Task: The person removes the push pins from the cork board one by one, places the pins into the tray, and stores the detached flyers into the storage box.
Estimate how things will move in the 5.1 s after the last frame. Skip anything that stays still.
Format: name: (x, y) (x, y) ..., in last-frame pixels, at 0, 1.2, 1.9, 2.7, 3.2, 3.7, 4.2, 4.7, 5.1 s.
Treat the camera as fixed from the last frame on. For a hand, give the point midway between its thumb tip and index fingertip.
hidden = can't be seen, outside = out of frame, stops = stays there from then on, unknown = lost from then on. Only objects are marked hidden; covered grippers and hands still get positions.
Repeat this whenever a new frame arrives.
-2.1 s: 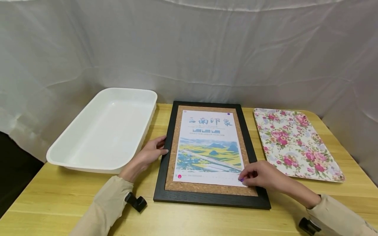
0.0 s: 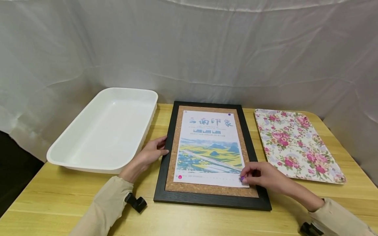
purple push pin: (242, 179) (251, 147) (256, 128) (265, 120) (265, 119) (267, 119) (266, 124) stops
right hand: (243, 180) (251, 147) (257, 129) (265, 119) (267, 118) (269, 119) (267, 123) stops

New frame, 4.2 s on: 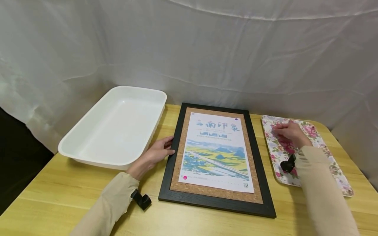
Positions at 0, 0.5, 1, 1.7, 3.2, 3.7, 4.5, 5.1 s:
right hand: (273, 129) (272, 131) (271, 130) (272, 129) (250, 122) (226, 135) (199, 162) (188, 172)

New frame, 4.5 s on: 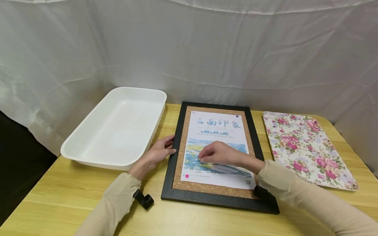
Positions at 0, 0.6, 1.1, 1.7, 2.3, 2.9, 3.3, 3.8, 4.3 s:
right hand: (200, 161) (190, 171) (188, 174) (187, 179) stops

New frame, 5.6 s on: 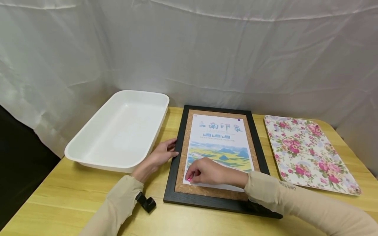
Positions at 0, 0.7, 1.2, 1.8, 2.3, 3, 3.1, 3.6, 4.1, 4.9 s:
pink push pin: (189, 179) (188, 179) (188, 180) (188, 179) (188, 179) (188, 179) (189, 177) (188, 177) (190, 170) (209, 150)
right hand: (189, 182) (188, 181) (189, 181) (190, 181) (190, 180) (191, 180) (191, 179) (190, 179) (191, 170) (208, 153)

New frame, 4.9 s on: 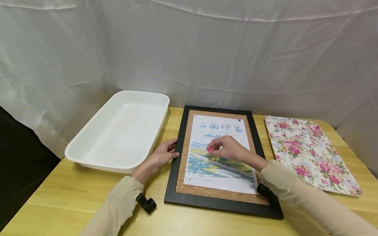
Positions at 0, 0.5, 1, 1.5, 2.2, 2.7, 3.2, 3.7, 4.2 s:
pink push pin: (210, 151) (220, 142) (234, 129) (248, 122) (263, 118) (273, 118) (281, 126) (282, 130) (281, 130)
right hand: (209, 154) (221, 144) (235, 130) (249, 122) (263, 118) (274, 119) (282, 126) (282, 130) (282, 130)

